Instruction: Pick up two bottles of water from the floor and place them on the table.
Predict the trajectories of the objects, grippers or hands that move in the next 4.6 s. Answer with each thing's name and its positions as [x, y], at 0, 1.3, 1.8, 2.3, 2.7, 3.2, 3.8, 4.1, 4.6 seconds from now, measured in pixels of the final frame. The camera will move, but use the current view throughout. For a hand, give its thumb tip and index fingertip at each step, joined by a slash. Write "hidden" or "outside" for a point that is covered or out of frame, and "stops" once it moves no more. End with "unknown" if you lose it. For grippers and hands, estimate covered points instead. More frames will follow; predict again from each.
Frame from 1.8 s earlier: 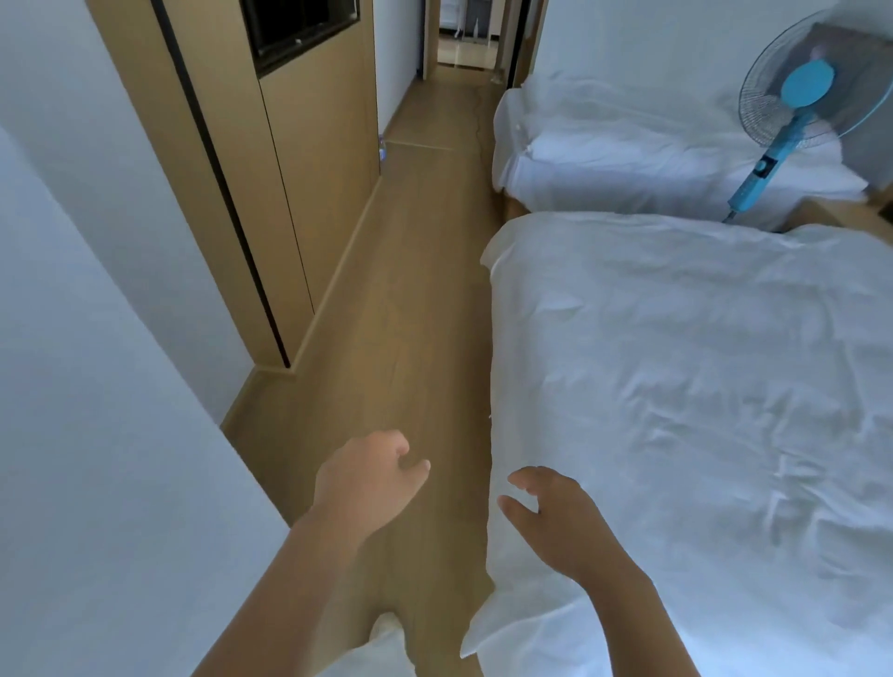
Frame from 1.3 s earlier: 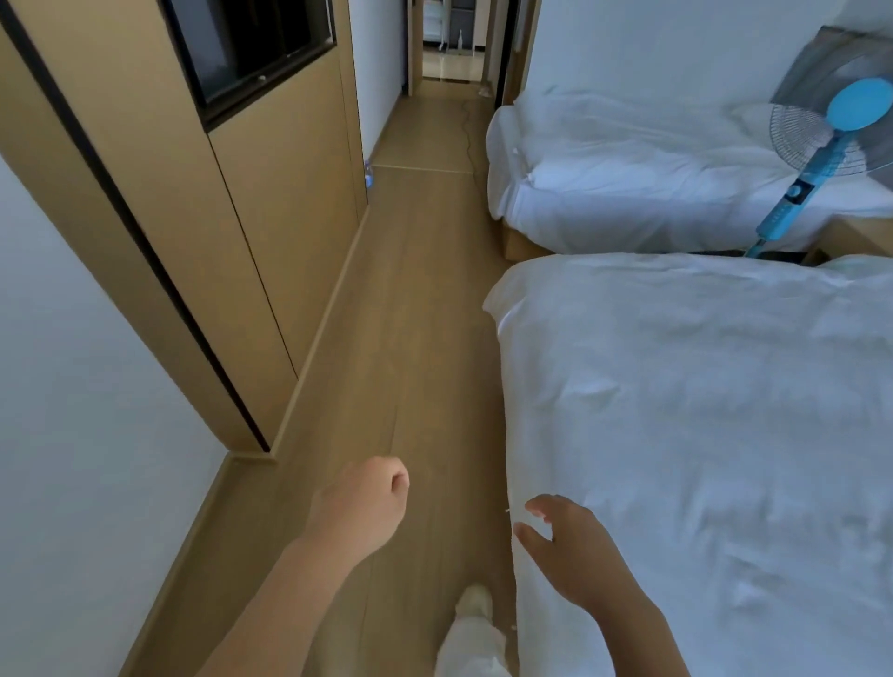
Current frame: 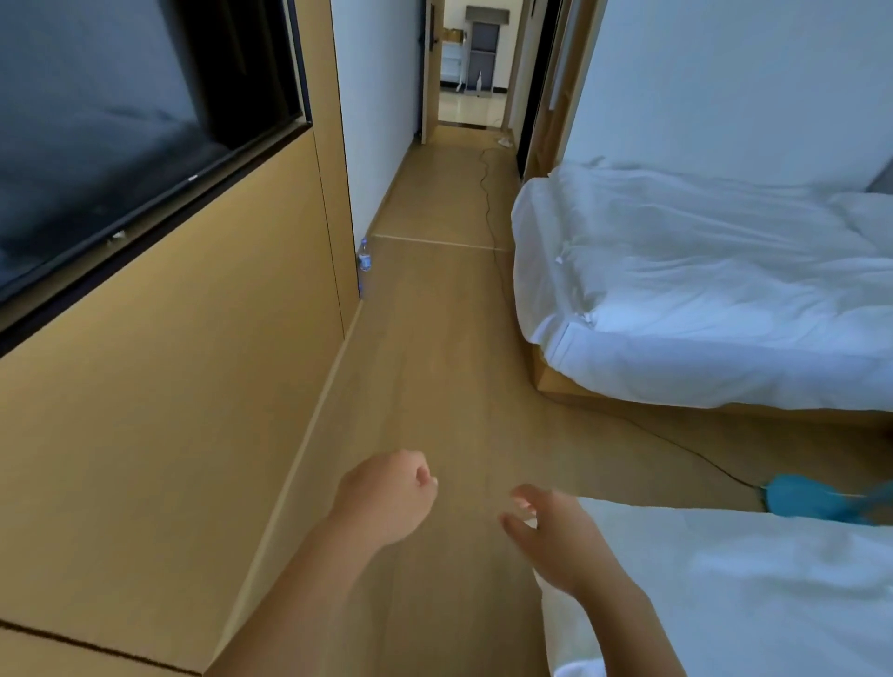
left hand: [434, 465]/[427, 479] [419, 177]/[416, 182] [431, 162]/[428, 167] [403, 159]/[402, 164] [388, 164]/[387, 169] [386, 192]/[382, 199] [376, 259]/[365, 268] [363, 269]/[350, 277] [364, 265]/[355, 271]
right hand: [501, 507]/[505, 482] [447, 192]/[451, 195] [458, 166]/[460, 170] [428, 150]/[429, 154] [404, 152]/[403, 158] [395, 166]/[396, 173] [385, 238]/[379, 238] [369, 252]/[365, 250] [369, 254]/[366, 251]

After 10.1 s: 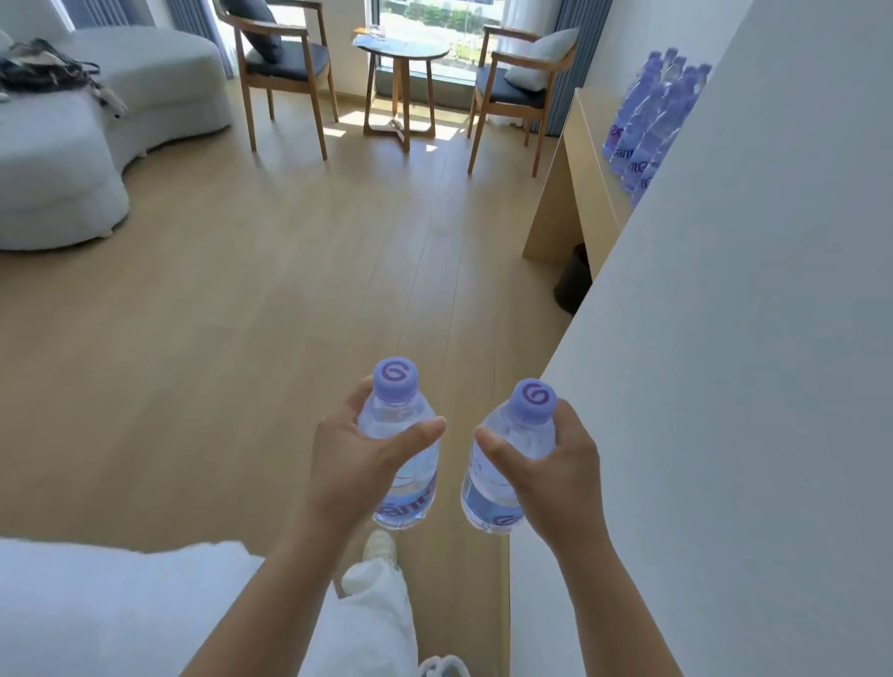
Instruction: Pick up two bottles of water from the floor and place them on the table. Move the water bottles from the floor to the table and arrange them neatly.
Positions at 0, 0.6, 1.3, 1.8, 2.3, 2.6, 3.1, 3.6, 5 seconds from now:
clear water bottle with lavender cap: [508, 456] [480, 152] [524, 47] [555, 22] [606, 22] [623, 26] [627, 21] [627, 22] hidden
clear water bottle with lavender cap: [399, 444] [426, 176] [488, 63] [532, 26] [585, 29] [610, 36] [622, 35] [620, 16] hidden
left hand: [444, 427]/[421, 388] [451, 165]/[441, 158] [507, 52]/[497, 52] [545, 26]/[544, 24] [596, 33]/[597, 31] [617, 48]/[620, 38] [626, 51]/[635, 40] [628, 29]/[642, 13] [515, 196]/[519, 211]
right hand: [473, 435]/[507, 418] [472, 172]/[492, 173] [518, 70]/[528, 69] [553, 44]/[565, 48] [602, 48]/[610, 45] [617, 54]/[624, 53] [623, 52]/[645, 45] [616, 52]/[630, 52] [485, 200]/[478, 218]

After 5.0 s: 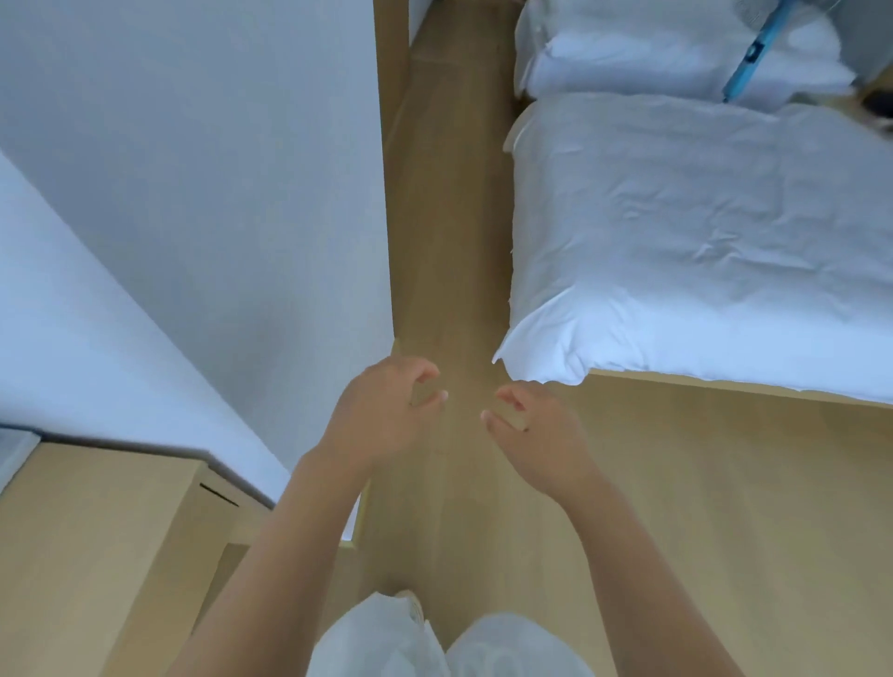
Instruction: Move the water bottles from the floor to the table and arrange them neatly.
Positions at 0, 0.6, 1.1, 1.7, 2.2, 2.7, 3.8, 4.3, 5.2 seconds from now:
left hand: [443, 385]/[437, 367] [505, 216]/[497, 211] [507, 133]/[503, 133] [487, 62]/[485, 64] [503, 20]/[500, 22] [494, 1]/[491, 3] outside outside outside
right hand: [486, 407]/[491, 387] [530, 225]/[532, 220] [532, 144]/[533, 144] [505, 79]/[509, 82] [514, 27]/[518, 34] [507, 4]/[509, 6] outside outside outside

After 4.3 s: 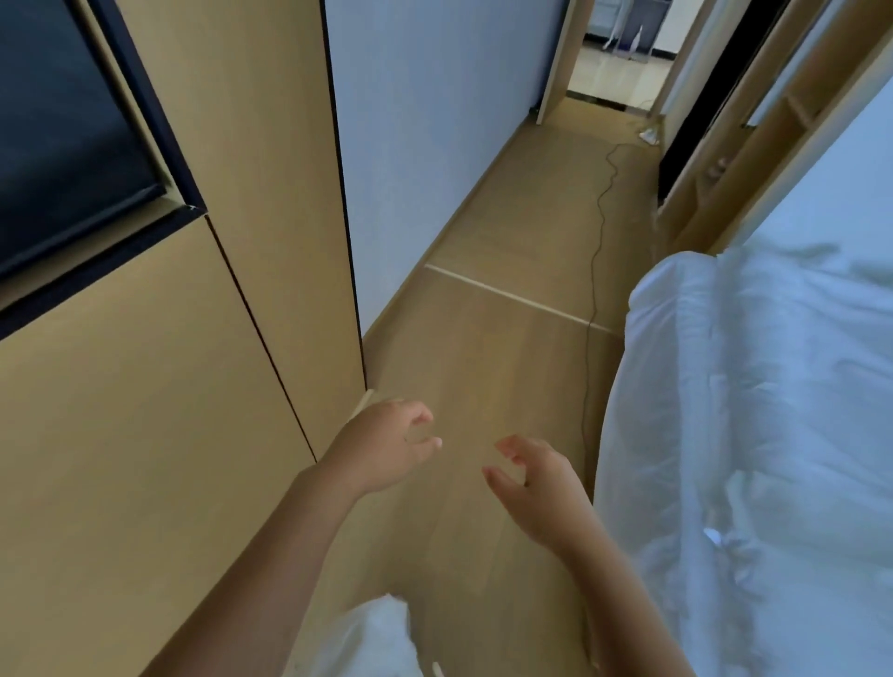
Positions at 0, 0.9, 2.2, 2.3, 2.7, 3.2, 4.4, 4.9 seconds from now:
clear water bottle with colorful label: hidden [356, 366] [356, 366] [356, 366] [356, 366] [373, 356] [478, 285] [512, 447]
left hand: [439, 434]/[432, 416] [504, 246]/[492, 247] [399, 315]/[386, 328] [395, 329]/[383, 343] [389, 354]/[377, 366] [390, 339]/[377, 350] [526, 299]/[518, 321] [583, 480]/[584, 523]
right hand: [484, 462]/[492, 438] [533, 233]/[528, 229] [401, 305]/[386, 304] [391, 318]/[376, 317] [373, 355]/[351, 349] [383, 353]/[371, 352] [517, 263]/[487, 265] [550, 430]/[541, 426]

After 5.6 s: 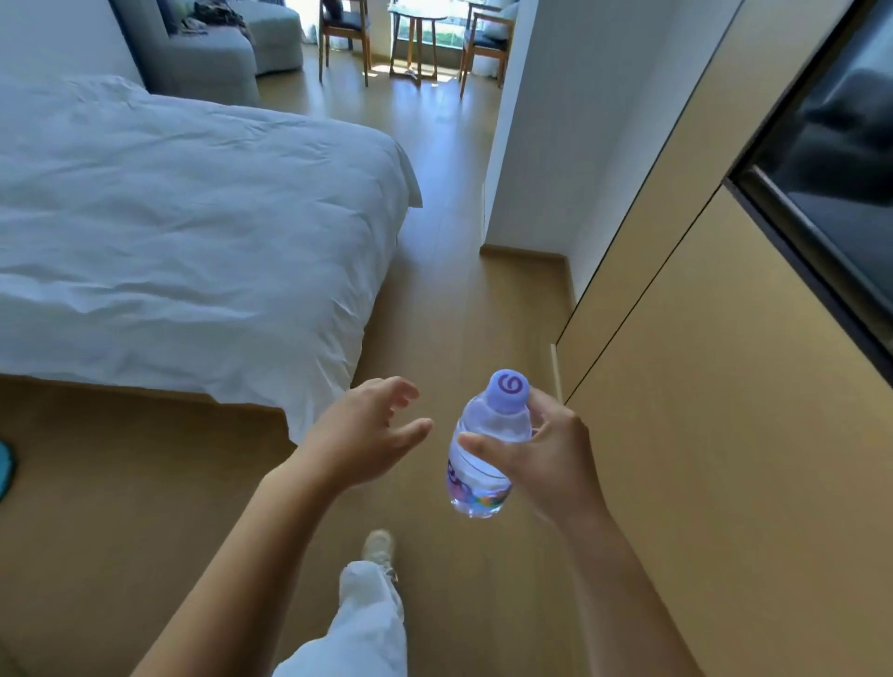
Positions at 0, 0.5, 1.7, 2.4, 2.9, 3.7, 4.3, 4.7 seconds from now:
clear water bottle with colorful label: [488, 445] [477, 177] [476, 41] [475, 2] outside outside outside outside
left hand: [431, 416]/[421, 390] [447, 211]/[442, 205] [461, 77]/[458, 78] [465, 42]/[463, 44] [479, 28]/[476, 30] [480, 6]/[480, 5] outside outside
right hand: [466, 435]/[483, 415] [469, 189]/[480, 181] [471, 50]/[476, 44] [471, 9]/[474, 3] outside outside outside outside

